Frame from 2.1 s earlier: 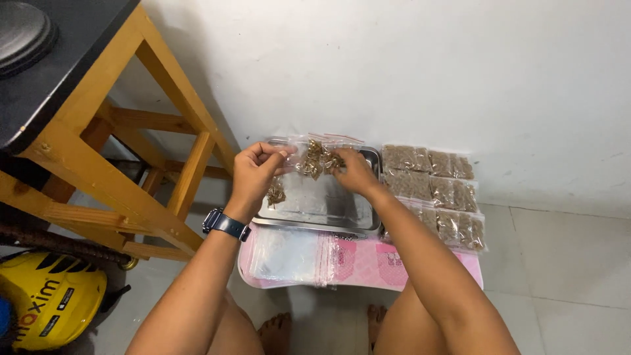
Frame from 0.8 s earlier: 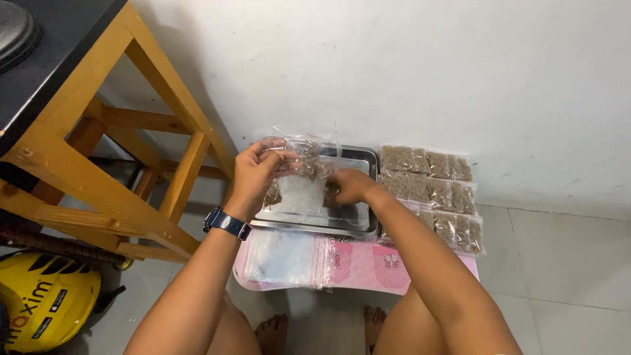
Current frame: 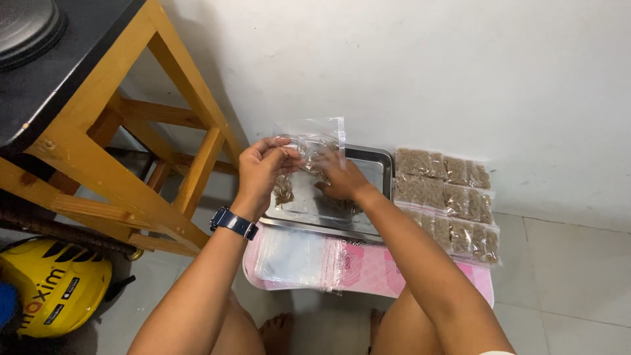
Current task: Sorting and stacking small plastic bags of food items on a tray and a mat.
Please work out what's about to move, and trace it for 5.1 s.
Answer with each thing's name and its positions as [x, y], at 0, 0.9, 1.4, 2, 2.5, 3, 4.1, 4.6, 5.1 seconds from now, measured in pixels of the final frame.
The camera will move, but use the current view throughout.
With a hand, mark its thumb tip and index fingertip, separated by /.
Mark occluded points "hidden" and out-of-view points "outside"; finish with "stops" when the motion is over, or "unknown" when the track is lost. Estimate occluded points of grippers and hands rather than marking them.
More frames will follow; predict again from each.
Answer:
large clear zip bag: [312, 144] [303, 138] [308, 141] [311, 146] [330, 158] [334, 157] [346, 184] [347, 185] [363, 179]
small packet of brown food: hidden hidden [353, 171] [353, 171] [353, 171] hidden [363, 209] [362, 213] [371, 203]
left hand: [284, 154]/[287, 141] [276, 147]/[278, 136] [282, 151]/[284, 140] [284, 153]/[287, 141] [298, 157]/[306, 145] [301, 153]/[310, 142] [344, 167]/[352, 157] [350, 171]/[354, 159] [355, 175]/[356, 155]
right hand: [315, 186]/[313, 166] [285, 187]/[288, 161] [307, 194]/[314, 187] [304, 173]/[313, 172] [303, 177]/[304, 163] [322, 151]/[322, 157] [363, 208]/[364, 193] [356, 214]/[359, 193] [379, 200]/[377, 196]

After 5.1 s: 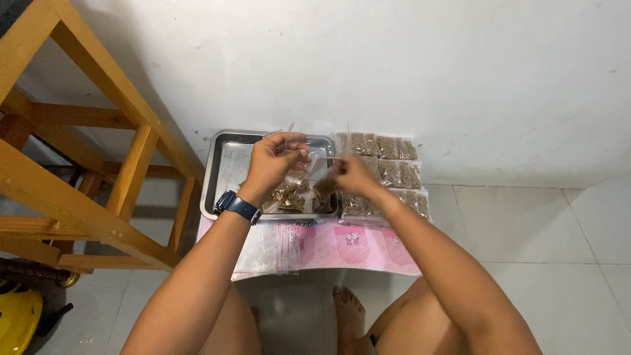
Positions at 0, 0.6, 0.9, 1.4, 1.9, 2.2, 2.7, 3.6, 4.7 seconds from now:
small packet of brown food: [326, 183] [358, 149] [360, 147] [360, 149] [358, 148] [361, 142] [352, 148] [327, 156] [320, 160]
left hand: [306, 154]/[304, 136] [309, 154]/[305, 136] [309, 154]/[301, 138] [306, 152]/[299, 138] [304, 154]/[297, 141] [302, 152]/[294, 140] [307, 154]/[301, 142] [314, 152]/[307, 144] [322, 160]/[316, 153]
right hand: [333, 180]/[331, 177] [371, 139]/[382, 136] [373, 136]/[382, 132] [371, 137]/[380, 133] [368, 136]/[376, 133] [380, 129]/[389, 126] [365, 137]/[372, 134] [337, 140]/[334, 138] [332, 155]/[339, 129]

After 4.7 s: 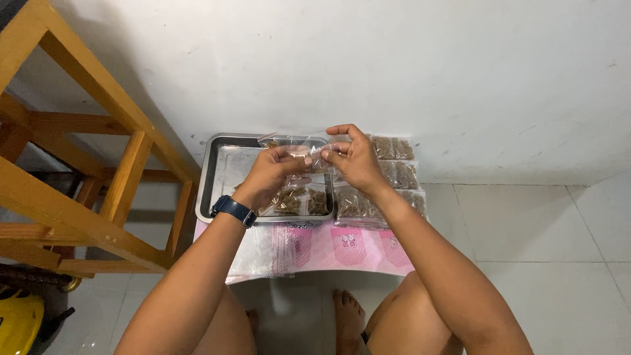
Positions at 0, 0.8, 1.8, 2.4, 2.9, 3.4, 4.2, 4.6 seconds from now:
large clear zip bag: [304, 156] [304, 154] [305, 155] [302, 137] stops
small packet of brown food: [312, 161] [312, 162] [309, 168] [297, 153] stops
small packet of brown food: [317, 201] [317, 201] [317, 201] [317, 201] [317, 201] [315, 203] [316, 192] [348, 169]
left hand: [312, 161]/[306, 154] [307, 161]/[304, 155] [302, 154]/[301, 153] [298, 156]/[292, 143] [303, 163]/[294, 145] stops
right hand: [323, 155]/[329, 129] [328, 156]/[325, 124] [319, 164]/[318, 121] [357, 127]/[357, 117] [316, 193]/[311, 177] [318, 199]/[319, 192] [322, 195]/[319, 191] [363, 156]/[365, 149]

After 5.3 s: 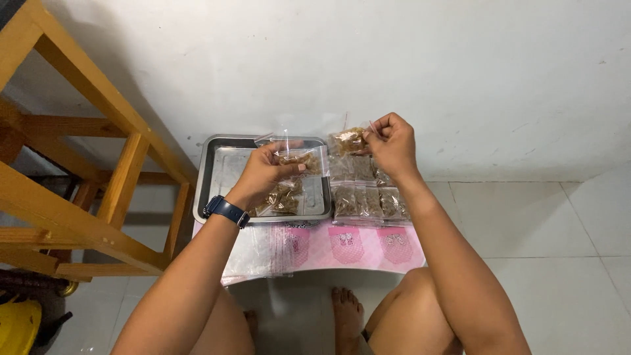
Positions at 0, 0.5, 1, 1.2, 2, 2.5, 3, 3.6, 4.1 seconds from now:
large clear zip bag: [306, 148] [310, 153] [313, 152] [312, 152] [310, 154] [310, 158] [309, 158] [305, 162] [305, 163]
small packet of brown food: [301, 161] [300, 165] [302, 167] [302, 167] [301, 171] [301, 174] [300, 174] stops
small packet of brown food: [350, 140] [328, 142] [319, 144] [316, 144] [304, 150] [301, 154] [300, 154] [297, 159] [298, 160]
left hand: [302, 172]/[297, 145] [306, 176]/[302, 148] [304, 173]/[299, 148] [304, 172]/[298, 148] [311, 174]/[305, 155] [305, 155]/[303, 157] [295, 145]/[296, 156] [291, 148]/[294, 154] [301, 155]/[299, 151]
right hand: [368, 134]/[373, 130] [343, 141]/[349, 133] [338, 143]/[344, 137] [339, 141]/[342, 135] [325, 143]/[321, 145] [322, 152]/[318, 143] [320, 162]/[316, 139] stops

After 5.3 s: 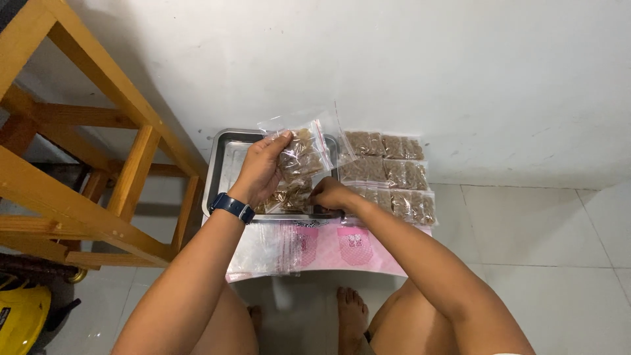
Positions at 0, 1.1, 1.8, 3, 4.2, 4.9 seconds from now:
large clear zip bag: [308, 146] [310, 152] [315, 161] [317, 163] [319, 164] [321, 159]
small packet of brown food: [304, 165] [302, 172] [307, 178] [311, 179] [313, 178] [315, 175]
small packet of brown food: [299, 143] [299, 150] [305, 156] [306, 160] stops
small packet of brown food: [299, 200] [372, 136] [354, 145] [330, 149] [321, 153] [317, 149]
left hand: [287, 134]/[292, 137] [285, 133]/[295, 131] [293, 137]/[301, 140] [305, 130]/[299, 147] [301, 131]/[309, 139] [325, 171]/[317, 151]
right hand: [309, 202]/[311, 198] [396, 126]/[399, 127] [374, 135]/[376, 134] [338, 146]/[346, 143] [335, 151]/[334, 141] [343, 148]/[336, 136]

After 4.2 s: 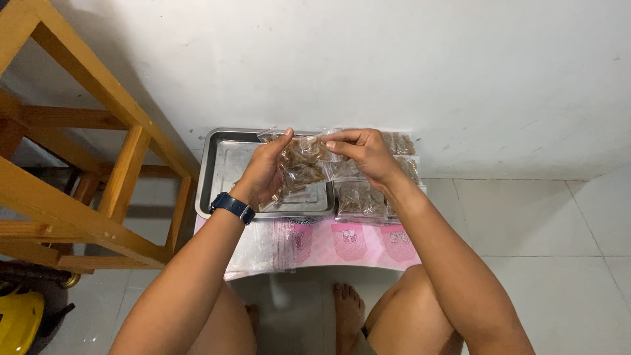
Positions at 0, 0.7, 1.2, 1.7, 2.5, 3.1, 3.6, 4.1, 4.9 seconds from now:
small packet of brown food: [311, 149] [307, 145] [304, 141] [301, 139] [302, 143] [305, 141] [305, 137] [300, 139] [299, 138]
left hand: [290, 128]/[299, 136] [315, 166]/[307, 148] [315, 159]/[306, 148] [308, 159]/[303, 145] [314, 162]/[308, 141] [312, 156]/[310, 144] [309, 151]/[307, 144] stops
right hand: [324, 146]/[323, 137] [333, 144]/[326, 132] [326, 160]/[320, 135] [329, 163]/[325, 134] [342, 156]/[331, 138] [339, 163]/[331, 141] [341, 158]/[333, 135] [332, 165]/[323, 138] [331, 154]/[339, 138]

